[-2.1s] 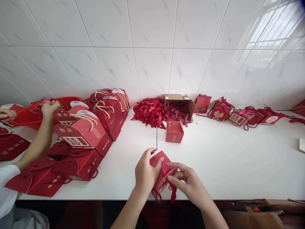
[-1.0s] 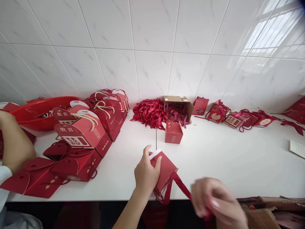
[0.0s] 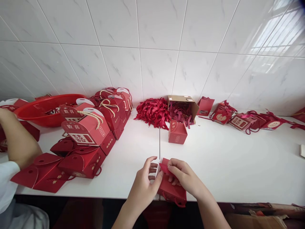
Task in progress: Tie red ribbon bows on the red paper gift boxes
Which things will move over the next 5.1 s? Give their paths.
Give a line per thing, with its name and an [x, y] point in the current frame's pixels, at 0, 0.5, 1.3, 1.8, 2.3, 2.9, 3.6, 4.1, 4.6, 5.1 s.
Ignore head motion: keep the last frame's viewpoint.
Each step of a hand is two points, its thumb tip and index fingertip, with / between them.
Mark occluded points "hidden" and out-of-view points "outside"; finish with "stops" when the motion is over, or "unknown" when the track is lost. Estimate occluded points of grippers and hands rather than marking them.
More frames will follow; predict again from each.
red paper gift box with cord handle: [171, 183] [171, 184] [169, 181] [164, 178] [165, 177] stops
red satin ribbon: [165, 168] [165, 168] [171, 166] [163, 169] [161, 170] [167, 172] [166, 168] [167, 168] [168, 168] [169, 172]
left hand: [162, 169]/[159, 159] [160, 162]/[160, 171] [159, 160]/[159, 166] [145, 160]/[136, 173] [146, 165]/[142, 176] [153, 168]/[144, 179] [151, 184]/[152, 177] [140, 170]/[140, 168] [132, 153]/[129, 152] [151, 144]/[148, 141]
right hand: [167, 166]/[170, 174] [166, 167]/[168, 175] [184, 176]/[184, 186] [181, 166]/[190, 178] [176, 169]/[180, 179] [183, 169]/[191, 180] [185, 185]/[187, 202] [193, 172]/[193, 174] [209, 160]/[210, 158] [206, 137]/[203, 135]

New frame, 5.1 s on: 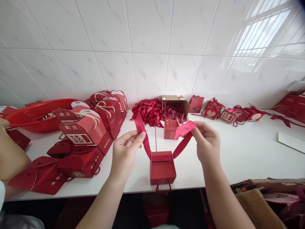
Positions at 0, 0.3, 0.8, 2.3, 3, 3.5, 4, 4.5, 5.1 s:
red satin ribbon: [162, 157] [162, 163] [166, 174] [166, 156] [176, 161] [184, 151] [179, 147] [177, 149] [169, 144]
left hand: [145, 135]/[142, 133] [146, 134]/[144, 130] [151, 134]/[147, 130] [158, 142]/[161, 137] [144, 159]/[140, 153] [182, 155]/[183, 152] [171, 144]/[176, 143] [171, 148]/[172, 145] [165, 140]/[151, 119]
right hand: [191, 125]/[189, 125] [191, 121]/[187, 124] [193, 131]/[192, 129] [177, 150]/[163, 151] [197, 151]/[191, 150] [198, 148]/[190, 146] [195, 151]/[189, 154] [197, 152]/[191, 153] [188, 135]/[190, 137]

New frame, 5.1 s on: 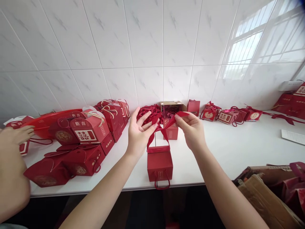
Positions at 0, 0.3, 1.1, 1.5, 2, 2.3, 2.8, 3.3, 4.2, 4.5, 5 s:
red satin ribbon: [161, 128] [159, 129] [157, 149] [156, 127] [161, 149] [159, 150] [159, 152] [156, 152] [157, 153] [158, 155] [164, 157]
left hand: [157, 124]/[145, 108] [147, 120]/[147, 119] [125, 114]/[125, 113] [158, 103]/[156, 103] [152, 141]/[148, 141] [159, 154]/[150, 155] [161, 148]/[152, 157] [155, 150]/[146, 157] [150, 151]/[141, 156] [143, 142]/[142, 144] [165, 162]/[167, 157]
right hand: [175, 117]/[178, 121] [176, 116]/[177, 120] [193, 109]/[196, 116] [160, 99]/[160, 103] [185, 116]/[188, 122] [162, 147]/[161, 134] [154, 159]/[155, 152] [155, 159]/[155, 152] [166, 151]/[176, 157] [170, 152]/[180, 160] [171, 161]/[174, 157]

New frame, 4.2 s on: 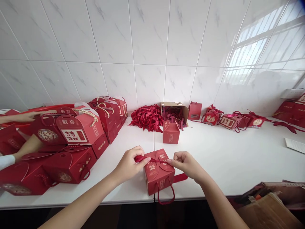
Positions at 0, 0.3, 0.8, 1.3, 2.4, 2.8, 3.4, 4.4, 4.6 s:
red paper gift box with cord handle: [159, 172] [157, 172] [161, 175] [160, 174] [158, 173] [157, 176] [159, 177] stops
red satin ribbon: [157, 160] [158, 162] [165, 167] [170, 159] [156, 158] [156, 157] [162, 151] [159, 158] [161, 162]
left hand: [149, 157]/[138, 163] [141, 147]/[139, 148] [166, 172]/[169, 166] [160, 152]/[164, 155] [147, 155]/[143, 160] [154, 157]/[147, 170] [160, 154]/[157, 150] [157, 159]/[150, 162] [158, 155]/[152, 156]
right hand: [167, 159]/[179, 166] [172, 160]/[183, 170] [174, 173]/[177, 166] [176, 161]/[173, 155] [165, 157]/[165, 163] [163, 156]/[159, 156] [160, 158]/[164, 170] [162, 161]/[159, 165] [160, 161]/[159, 172]

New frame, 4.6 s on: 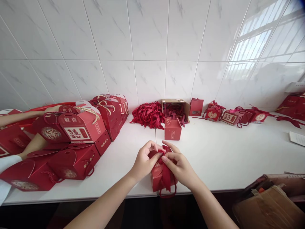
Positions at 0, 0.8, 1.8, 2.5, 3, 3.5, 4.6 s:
red satin ribbon: [163, 158] [161, 159] [160, 160] [156, 164] [159, 166] [160, 166] [167, 165]
left hand: [160, 151]/[155, 152] [155, 158]/[159, 161] [152, 157]/[157, 160] [151, 157]/[156, 159] [155, 157]/[154, 162] [155, 167]/[151, 167] [164, 163]/[147, 168]
right hand: [162, 157]/[162, 167] [174, 160]/[168, 153] [169, 155]/[160, 150] [171, 169]/[151, 164] [167, 170]/[152, 172] [170, 168]/[154, 172] [179, 160]/[175, 167]

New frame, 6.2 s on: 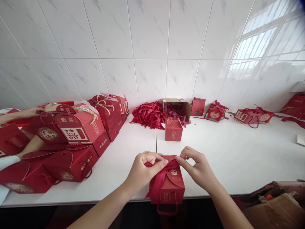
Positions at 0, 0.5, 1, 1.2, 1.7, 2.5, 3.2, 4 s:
red paper gift box with cord handle: [167, 181] [168, 182] [162, 182] [160, 182] [159, 182] [208, 119] stops
red satin ribbon: [167, 167] [169, 167] [162, 166] [163, 168] [162, 172] [213, 113] stops
red paper gift box with open flaps: [173, 130] [173, 130] [173, 130] [173, 130] [173, 130] [173, 130] [170, 131] [157, 132]
left hand: [167, 161]/[148, 171] [166, 168]/[146, 173] [160, 167]/[141, 171] [160, 167]/[139, 171] [160, 170]/[140, 171] [151, 166]/[147, 153] [151, 148]/[144, 140] [154, 152]/[152, 141]
right hand: [177, 156]/[183, 166] [180, 153]/[184, 163] [177, 156]/[184, 167] [175, 158]/[184, 169] [175, 160]/[179, 166] [192, 157]/[200, 148] [182, 140]/[182, 134] [168, 137]/[169, 132]

